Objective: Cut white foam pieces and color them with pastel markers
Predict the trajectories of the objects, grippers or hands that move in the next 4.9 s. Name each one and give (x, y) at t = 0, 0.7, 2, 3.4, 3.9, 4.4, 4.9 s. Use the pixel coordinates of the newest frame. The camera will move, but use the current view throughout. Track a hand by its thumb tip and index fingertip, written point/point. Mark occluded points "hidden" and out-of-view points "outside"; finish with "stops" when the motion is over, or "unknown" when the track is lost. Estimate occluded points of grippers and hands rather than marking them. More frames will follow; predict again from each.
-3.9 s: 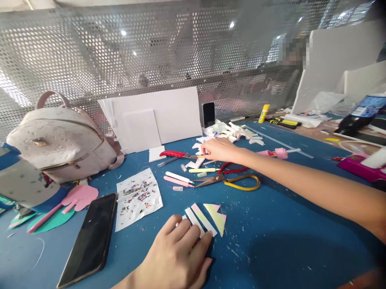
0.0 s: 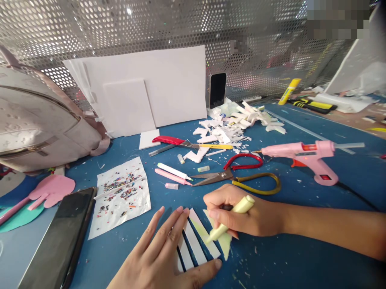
pastel yellow marker: (230, 218) (234, 227) (234, 219) (236, 217) (235, 216) (234, 214) (236, 219)
right hand: (208, 223)/(228, 230) (211, 223)/(231, 236) (210, 217)/(231, 230) (209, 215)/(230, 227) (209, 212)/(230, 227) (210, 212)/(231, 227) (211, 217)/(233, 231)

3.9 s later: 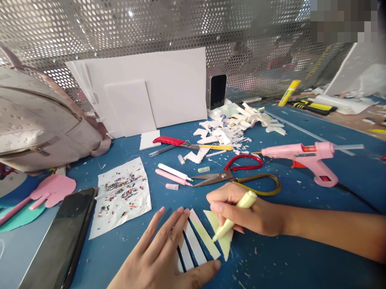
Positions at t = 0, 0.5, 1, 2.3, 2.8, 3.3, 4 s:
pastel yellow marker: (235, 217) (234, 215) (236, 220) (234, 227) (235, 228) (232, 221) (236, 221)
left hand: (195, 277)/(229, 261) (197, 274)/(231, 263) (196, 279)/(231, 269) (198, 273)/(232, 263) (198, 271)/(234, 263) (195, 280)/(225, 262) (198, 280)/(229, 260)
right hand: (209, 212)/(230, 227) (210, 212)/(231, 227) (211, 217)/(233, 232) (211, 226)/(233, 238) (211, 228)/(231, 238) (211, 224)/(230, 235) (210, 214)/(230, 232)

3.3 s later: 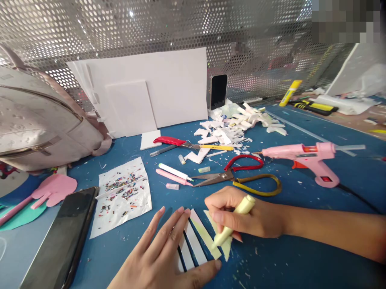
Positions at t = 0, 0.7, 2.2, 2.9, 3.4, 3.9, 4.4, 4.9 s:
pastel yellow marker: (233, 222) (237, 221) (232, 213) (235, 221) (239, 195) (241, 199) (239, 216) (234, 215)
long white foam strip: (195, 243) (195, 243) (195, 243) (195, 243) (195, 243) (189, 244) (187, 241) (191, 241)
short white foam strip: (180, 263) (180, 263) (180, 263) (180, 263) (180, 263) (175, 258) stops
left hand: (196, 280)/(226, 262) (199, 280)/(230, 260) (198, 278)/(231, 264) (198, 281)/(228, 261) (198, 275)/(234, 263) (191, 275)/(210, 245) (191, 266)/(220, 254) (194, 278)/(205, 241)
right hand: (212, 224)/(230, 235) (211, 214)/(230, 232) (209, 205)/(229, 224) (211, 225)/(231, 235) (224, 177)/(230, 200) (224, 182)/(232, 206) (214, 206)/(237, 220) (211, 213)/(229, 222)

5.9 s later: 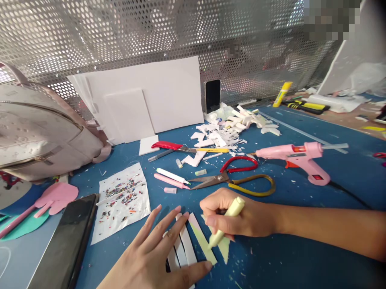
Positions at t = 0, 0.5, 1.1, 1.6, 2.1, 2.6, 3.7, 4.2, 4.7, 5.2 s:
pastel yellow marker: (227, 222) (227, 223) (229, 207) (229, 181) (190, 173) (171, 168) stops
pastel pink marker: (172, 181) (172, 181) (172, 181) (172, 181) (172, 181) (172, 181) (172, 181) (167, 182) (236, 176) (267, 265)
long white foam strip: (188, 243) (188, 243) (187, 243) (192, 256) (190, 258) (190, 258) (193, 252) (197, 250) stops
white foam strip: (181, 253) (181, 253) (183, 261) (183, 264) (180, 263) (180, 263) (177, 255) (173, 237) stops
short white foam strip: (173, 260) (173, 260) (175, 266) (174, 265) (172, 260) (172, 260) (166, 250) (161, 247) (161, 247) hidden
left hand: (193, 277)/(217, 260) (191, 276)/(212, 253) (182, 283)/(189, 233) (191, 279)/(190, 220) outside outside outside outside outside outside/(206, 276)
right hand: (202, 226)/(221, 231) (202, 219)/(224, 231) (210, 195)/(219, 210) (213, 179)/(206, 181) (191, 186)/(214, 187) (170, 172)/(176, 167) (171, 178)/(175, 174) (167, 188)/(171, 181) (191, 187)/(203, 187) (234, 259)/(231, 257)

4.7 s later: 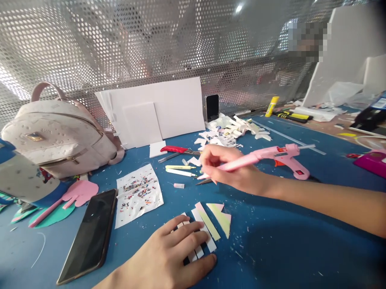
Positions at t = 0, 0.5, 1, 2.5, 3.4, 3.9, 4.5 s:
pastel pink marker: (232, 165) (257, 229) (242, 246) (248, 248) (227, 252) (237, 249) (241, 248)
left hand: (207, 275)/(216, 257) (204, 257)/(213, 244) (196, 245)/(203, 239) (196, 244)/(204, 239) (197, 245)/(204, 237) (197, 243)/(206, 234) (193, 243)/(207, 236)
right hand: (202, 171)/(209, 172) (233, 225)/(231, 224) (228, 239)/(238, 244) (230, 240)/(243, 251) (227, 246)/(238, 251) (227, 249)/(233, 251) (225, 251)/(233, 249)

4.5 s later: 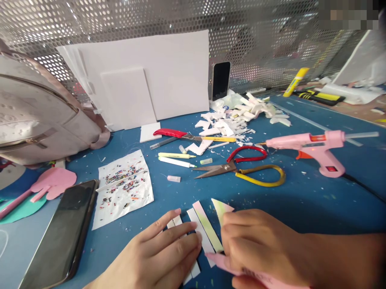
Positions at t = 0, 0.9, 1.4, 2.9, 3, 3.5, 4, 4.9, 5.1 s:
pastel pink marker: (253, 274) (262, 275) (264, 273) (226, 227) (226, 226) (231, 225) (232, 223) (266, 269) (256, 272)
yellow and pink notched foam triangle: (221, 211) (221, 211) (221, 211) (228, 234) (232, 234) (232, 235) (230, 231) (221, 212) (221, 212)
white foam strip: (179, 222) (179, 222) (179, 222) (179, 222) (179, 222) (179, 222) (179, 222) (193, 264) (193, 263)
short white foam strip: (171, 225) (171, 225) (171, 225) (171, 225) (171, 225) (171, 225) (171, 225) (184, 270) (185, 269)
left hand: (187, 274)/(206, 252) (191, 261)/(203, 252) (192, 263)/(203, 250) (194, 271)/(205, 256) (193, 271)/(204, 255) (191, 278)/(205, 255) (192, 278)/(204, 256) outside/(198, 236) outside/(198, 235)
right hand: (232, 279)/(244, 279) (234, 255)/(251, 273) (236, 255)/(254, 272) (222, 272)/(204, 215) (221, 264)/(204, 214) (224, 258)/(206, 212) (221, 271)/(209, 212) (235, 259)/(256, 277) (231, 262)/(252, 281)

